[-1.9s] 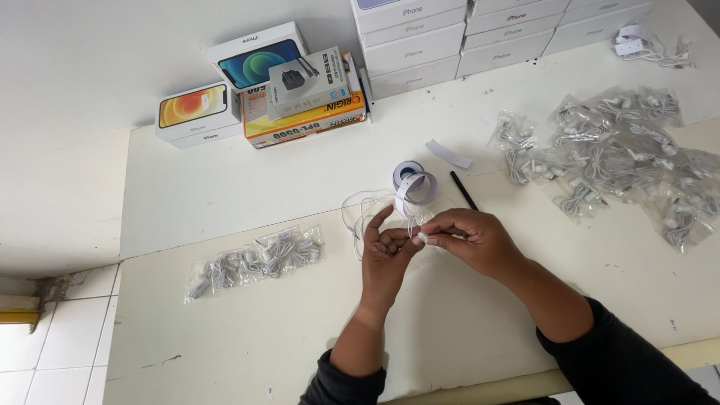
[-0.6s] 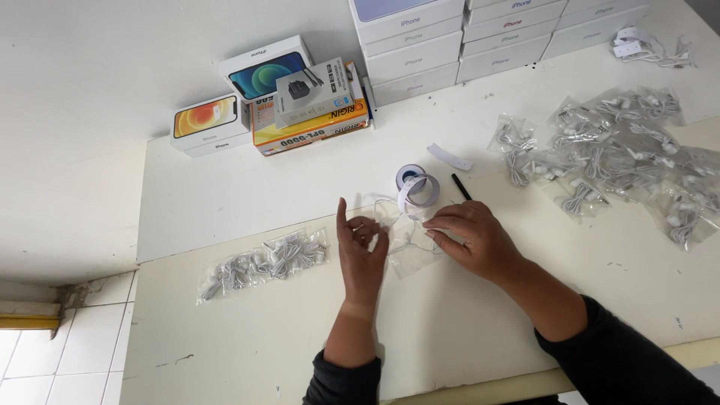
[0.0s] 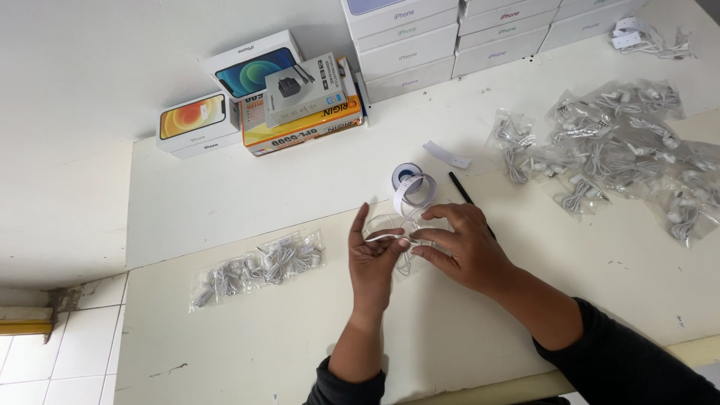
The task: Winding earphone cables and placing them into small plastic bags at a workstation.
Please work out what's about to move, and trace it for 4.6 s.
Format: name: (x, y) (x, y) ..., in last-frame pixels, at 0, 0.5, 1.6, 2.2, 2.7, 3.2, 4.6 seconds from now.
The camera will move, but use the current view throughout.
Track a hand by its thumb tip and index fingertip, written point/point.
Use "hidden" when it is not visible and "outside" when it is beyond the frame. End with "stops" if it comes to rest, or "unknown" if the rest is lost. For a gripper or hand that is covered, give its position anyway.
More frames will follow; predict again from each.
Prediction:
white wired earphones: (401, 237) (405, 238) (404, 234) (418, 235) (416, 240) (412, 246) (429, 243)
left hand: (409, 241)/(364, 208) (411, 242)/(366, 208) (396, 232)/(405, 228) (429, 252)/(425, 231) (415, 246)/(401, 215) (409, 242)/(394, 213) (431, 258)/(429, 239)
right hand: (419, 246)/(416, 239) (427, 241)/(422, 239) (441, 222)/(438, 214) (438, 226)/(422, 213) (431, 235)/(429, 225) (422, 251)/(420, 246) (458, 226)/(448, 220)

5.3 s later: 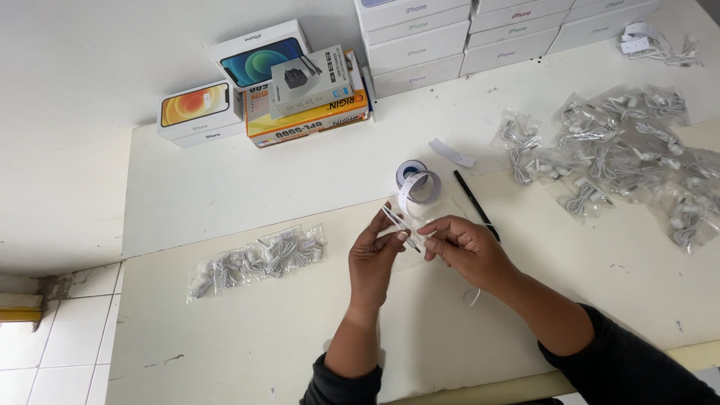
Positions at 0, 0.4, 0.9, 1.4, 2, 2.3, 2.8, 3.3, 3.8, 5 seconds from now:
white wired earphones: (405, 231) (417, 244) (433, 240) (405, 231) (420, 244) (457, 272) (469, 282) (403, 229) (427, 241) (406, 224)
left hand: (404, 235)/(384, 208) (426, 258)/(418, 224) (431, 256)/(427, 231) (405, 235)/(387, 209) (425, 258)/(417, 223) (452, 298)/(464, 268) (458, 302)/(475, 279) (407, 235)/(396, 209) (435, 261)/(431, 232) (410, 236)/(400, 211)
right hand: (429, 243)/(421, 235) (427, 254)/(425, 255) (451, 236)/(453, 234) (424, 258)/(424, 254) (433, 245)/(428, 245) (467, 220)/(467, 221) (457, 214)/(466, 225) (434, 244)/(429, 252) (435, 246)/(440, 249) (427, 253)/(427, 263)

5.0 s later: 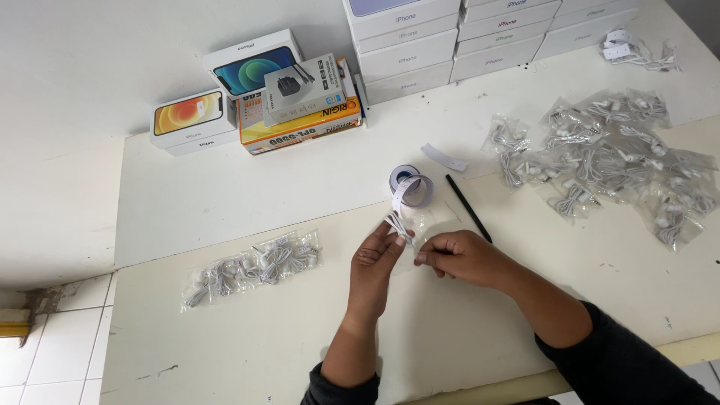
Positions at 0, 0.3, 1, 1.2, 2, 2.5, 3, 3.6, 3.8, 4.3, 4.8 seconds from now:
white wired earphones: (399, 227) (433, 254) (402, 228) (399, 233) (402, 234) (423, 251) (439, 266) (430, 259) (427, 255) (434, 259) (432, 263)
left hand: (404, 239)/(393, 215) (437, 270)/(436, 248) (407, 242)/(393, 216) (408, 246)/(394, 218) (407, 243)/(401, 221) (432, 265)/(433, 248) (437, 276)/(439, 270) (420, 261)/(419, 248) (421, 252)/(422, 244) (427, 268)/(434, 274) (428, 271)/(435, 284)
right hand: (421, 256)/(421, 265) (435, 244)/(432, 242) (420, 255)/(420, 254) (425, 247)/(425, 250) (424, 252)/(417, 261) (426, 255)/(424, 249) (446, 237)/(429, 240) (434, 268)/(425, 251) (436, 254)/(434, 249) (438, 269)/(433, 272) (437, 266)/(429, 274)

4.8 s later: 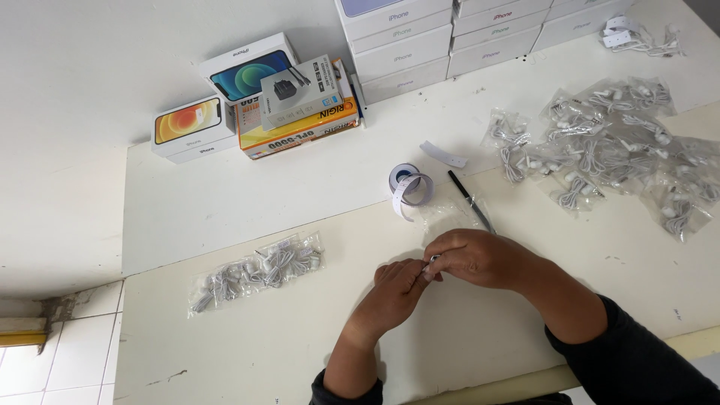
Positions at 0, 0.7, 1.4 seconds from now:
white wired earphones: (433, 262) (407, 236) (403, 232)
left hand: (429, 271)/(437, 283) (402, 244)/(416, 259) (396, 239)/(411, 254)
right hand: (439, 265)/(431, 274) (485, 182)/(485, 171) (458, 210)/(461, 209)

